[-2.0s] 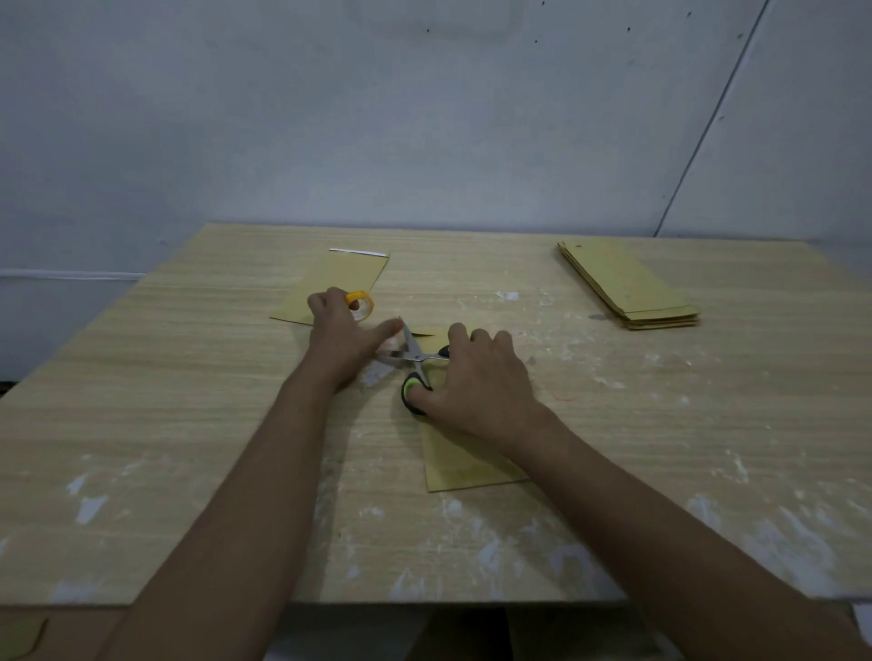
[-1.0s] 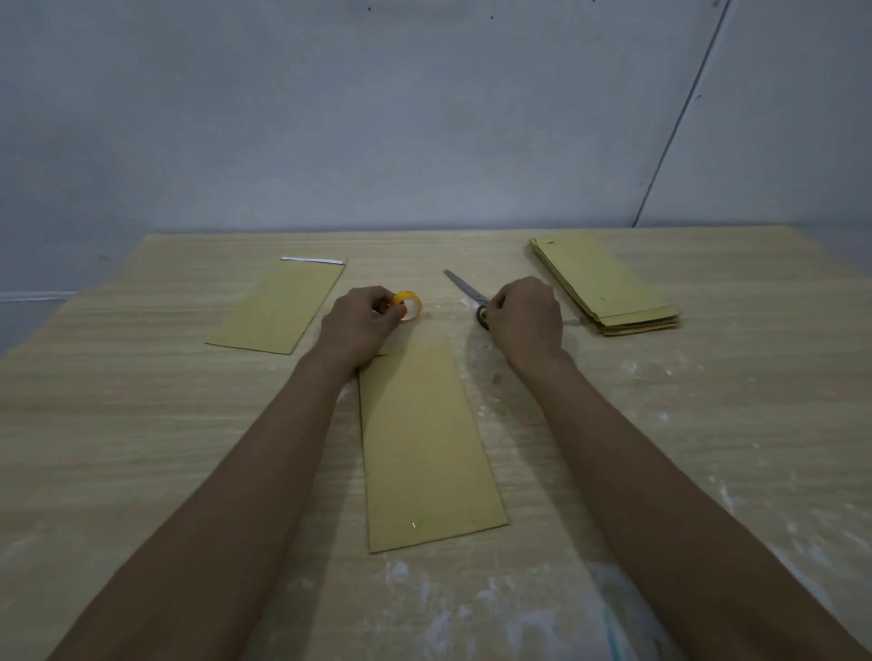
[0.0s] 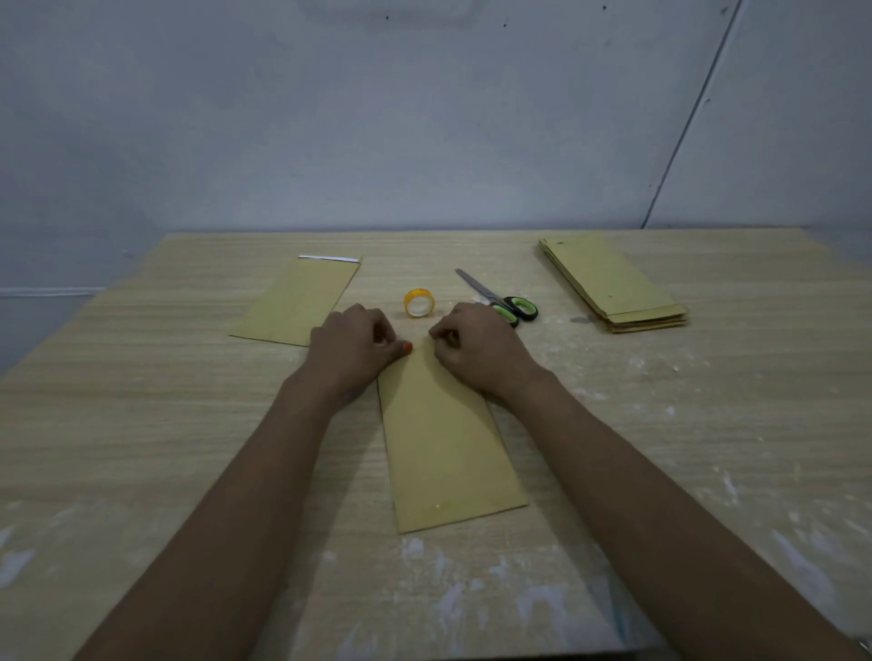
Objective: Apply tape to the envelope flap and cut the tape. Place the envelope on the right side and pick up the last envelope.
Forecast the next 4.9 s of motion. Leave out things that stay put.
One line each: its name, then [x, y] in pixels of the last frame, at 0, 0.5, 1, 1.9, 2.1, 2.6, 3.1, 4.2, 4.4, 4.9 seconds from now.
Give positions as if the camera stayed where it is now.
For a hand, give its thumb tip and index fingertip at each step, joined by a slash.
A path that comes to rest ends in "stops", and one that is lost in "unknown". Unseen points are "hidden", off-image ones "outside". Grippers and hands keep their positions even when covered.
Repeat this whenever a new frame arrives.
brown paper envelope: [443, 427] [448, 416] [445, 400] [452, 381] [457, 376] [509, 346] [582, 271] [610, 279] stops
brown paper envelope: [298, 300] [298, 300] [298, 300] [298, 300] [298, 300] [298, 300] [298, 300] [305, 284] [311, 294] [361, 349]
left hand: [410, 343]/[389, 342] [391, 327]/[382, 326] [394, 309]/[383, 307] [390, 297]/[391, 301] [398, 295]/[401, 304] [447, 255]/[453, 271] [500, 242]/[500, 244] [355, 310]/[331, 296] [342, 309]/[319, 304] [314, 307]/[310, 301]
right hand: [440, 340]/[432, 331] [436, 318]/[443, 310] [444, 301]/[444, 305] [472, 279]/[464, 288] [479, 273]/[467, 293] [520, 252]/[545, 261] [551, 284]/[608, 253] [491, 295]/[498, 305] [464, 310]/[471, 320] [399, 362]/[393, 350]

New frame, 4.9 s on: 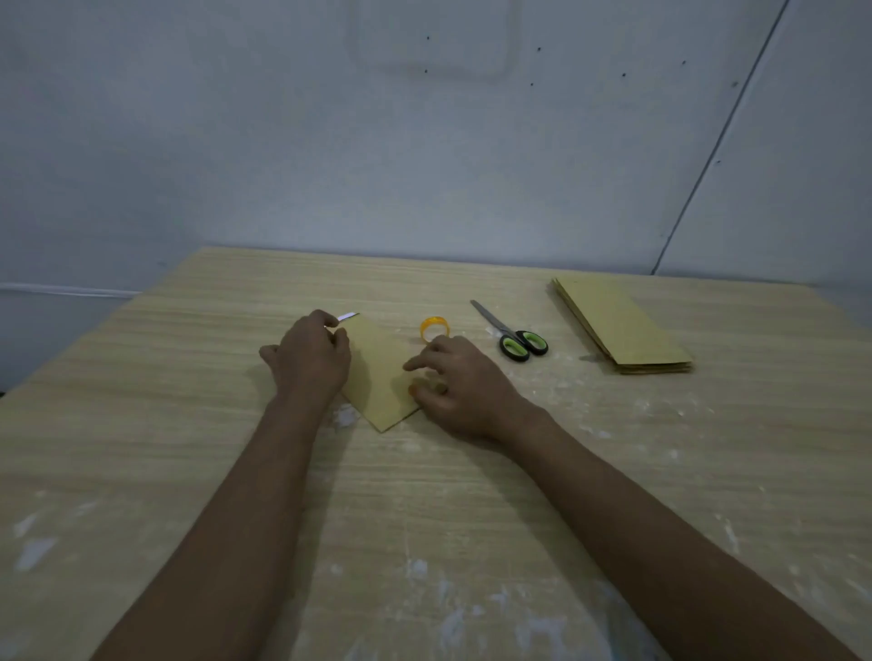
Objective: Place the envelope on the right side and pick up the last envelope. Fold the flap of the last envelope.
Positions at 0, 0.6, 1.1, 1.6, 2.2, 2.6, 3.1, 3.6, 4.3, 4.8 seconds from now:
brown paper envelope: [375, 371] [398, 424] [449, 428] [434, 452] [424, 455] [434, 455] [433, 460] [435, 458] [449, 444] [452, 443]
left hand: [335, 328]/[331, 322] [359, 339]/[351, 344] [397, 338]/[403, 337] [414, 339]/[419, 335] [437, 374]/[431, 367] [436, 372]/[426, 370] [434, 365]/[424, 379] [438, 371]/[431, 378] [428, 363]/[435, 354] [439, 359]/[422, 345]
right hand: [412, 387]/[407, 375] [415, 394]/[417, 391] [463, 357]/[460, 321] [445, 369]/[451, 356] [453, 370]/[461, 371] [451, 376]/[465, 371] [453, 374]/[459, 382] [457, 365]/[474, 387] [472, 365]/[468, 354] [460, 356]/[479, 362]

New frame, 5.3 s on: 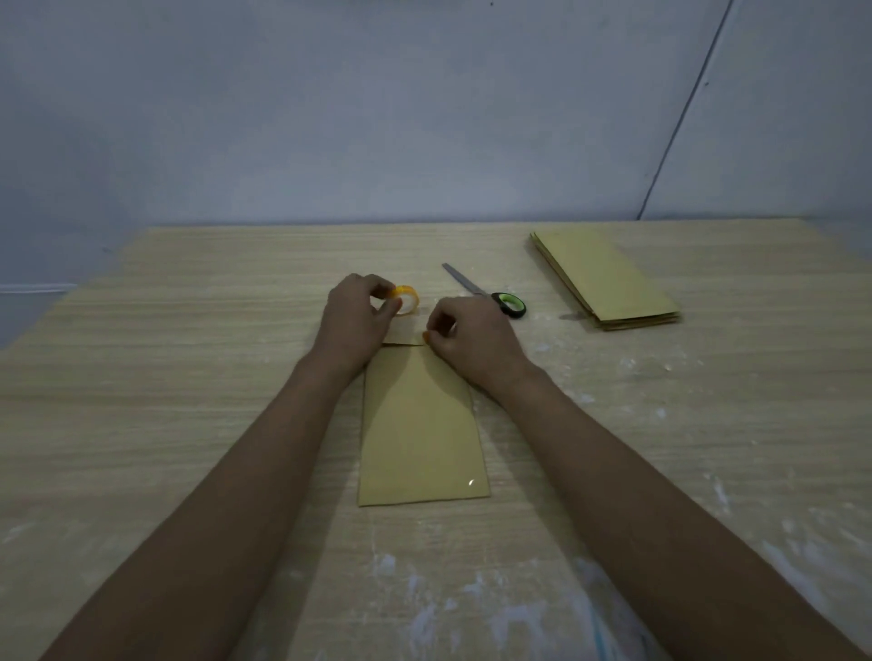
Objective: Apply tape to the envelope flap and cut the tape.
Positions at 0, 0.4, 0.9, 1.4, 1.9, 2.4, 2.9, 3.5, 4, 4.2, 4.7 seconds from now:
yellow tape roll: [403, 300] [420, 304] [423, 308] [427, 307] [427, 305] [432, 311] [429, 308] [434, 312] [428, 311] [430, 313] [439, 316]
left hand: [397, 298]/[391, 286] [405, 304]/[409, 302] [410, 310]/[415, 307] [415, 312]/[416, 301] [414, 310]/[414, 301] [419, 318]/[421, 309] [416, 313]/[418, 307] [422, 320]/[420, 312] [425, 331]/[415, 323] [429, 334]/[418, 323] [435, 334]/[425, 329]
right hand: [430, 332]/[431, 325] [447, 322]/[441, 306] [442, 307]/[430, 307] [439, 289]/[438, 306] [447, 302]/[438, 304] [442, 303]/[444, 309] [443, 304]/[440, 308] [440, 289]/[442, 303] [443, 301]/[438, 298] [446, 302]/[439, 300] [452, 298]/[443, 316]

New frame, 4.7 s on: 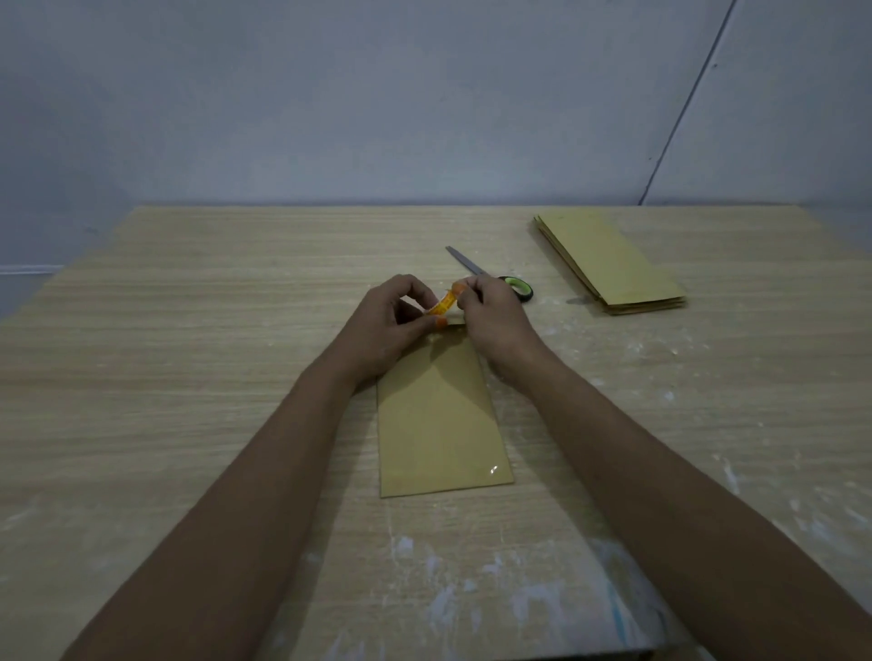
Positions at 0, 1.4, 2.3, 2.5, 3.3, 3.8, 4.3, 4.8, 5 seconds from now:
yellow tape roll: [447, 300] [430, 296] [410, 303] [411, 306] [418, 312] [414, 311] [378, 312] [381, 319] [382, 320]
left hand: [444, 317]/[433, 313] [437, 294]/[426, 306] [431, 310]/[400, 318] [434, 316]/[401, 322] [429, 329]/[406, 328] [434, 322]/[401, 329] [400, 316]/[375, 312] [402, 328]/[382, 334] [403, 329]/[381, 336]
right hand: [460, 281]/[452, 299] [458, 281]/[478, 257] [466, 319]/[475, 304] [465, 320]/[476, 305] [463, 319]/[483, 284] [452, 327]/[433, 320] [450, 327]/[440, 323] [451, 330]/[446, 327] [422, 341]/[415, 324]

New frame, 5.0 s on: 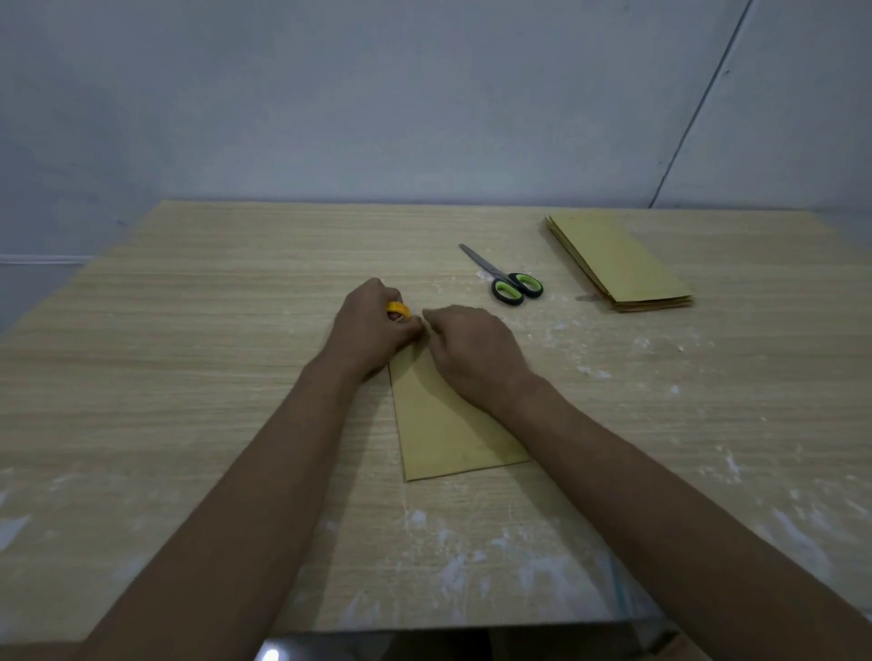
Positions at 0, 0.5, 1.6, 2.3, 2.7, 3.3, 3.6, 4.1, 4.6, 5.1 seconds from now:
yellow tape roll: [398, 311] [370, 309] [369, 314] [350, 318] [348, 317] [358, 329] [357, 327] [356, 331] [355, 333] [319, 293]
black and green scissors: [501, 277] [501, 277] [501, 277] [501, 277] [501, 278] [486, 305] [454, 329] [433, 412] [390, 389] [380, 382]
left hand: [417, 320]/[397, 326] [394, 312]/[372, 318] [395, 316]/[367, 320] [372, 317]/[348, 333] [373, 309]/[347, 334] [350, 300]/[353, 330] [350, 299]/[349, 331] [351, 296]/[347, 330] [353, 298]/[340, 337] [338, 275]/[334, 305]
right hand: [435, 331]/[429, 315] [434, 336]/[425, 320] [414, 341]/[409, 312] [417, 344]/[404, 304] [505, 287]/[522, 289] [496, 309]/[510, 305] [460, 324]/[488, 330] [438, 401]/[479, 396] [409, 372]/[428, 357] [371, 393]/[428, 363]

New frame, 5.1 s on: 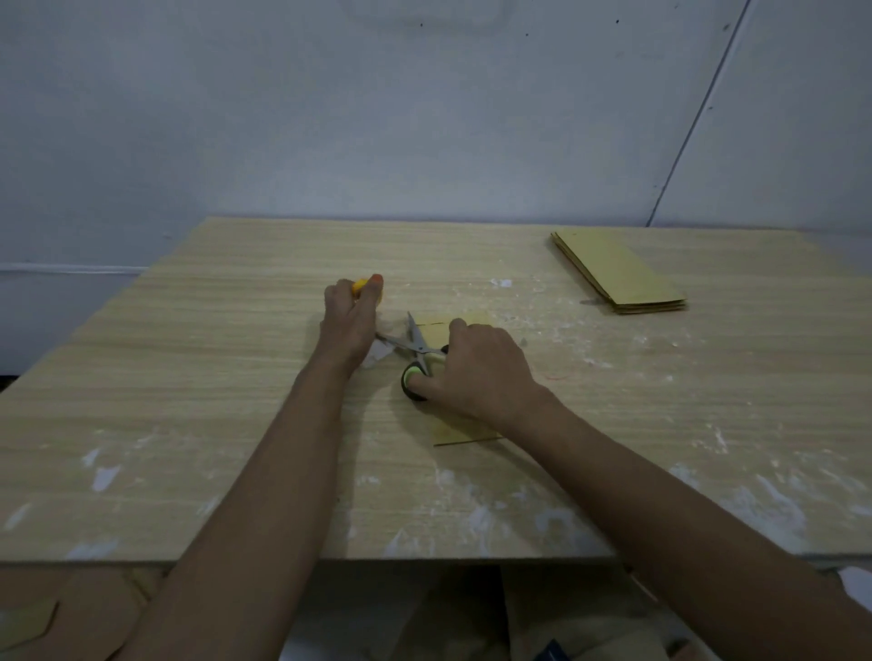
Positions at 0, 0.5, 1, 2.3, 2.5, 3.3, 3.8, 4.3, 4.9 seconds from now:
yellow tape roll: [362, 286] [390, 267] [460, 266] [462, 260] [462, 260] [462, 260] [462, 260] hidden hidden
black and green scissors: [421, 350] [468, 294] [489, 270] [485, 268] [485, 268] [485, 268] [485, 268] hidden hidden
brown paper envelope: [456, 409] [456, 409] [456, 409] [480, 379] [492, 381] [486, 344] [488, 328] [489, 318] [504, 315]
left hand: [373, 276]/[370, 301] [386, 270]/[386, 277] [454, 269]/[451, 271] [453, 321]/[437, 313] [454, 324]/[426, 308] [438, 288]/[432, 298] [431, 264]/[431, 269] [432, 259]/[443, 270] [449, 253]/[457, 260]
right hand: [405, 372]/[453, 349] [467, 307]/[496, 314] [491, 279]/[507, 281] [488, 296]/[487, 302] [481, 309]/[487, 299] [494, 268]/[485, 260] [499, 258]/[496, 264] [506, 251]/[501, 262] [525, 242]/[515, 257]

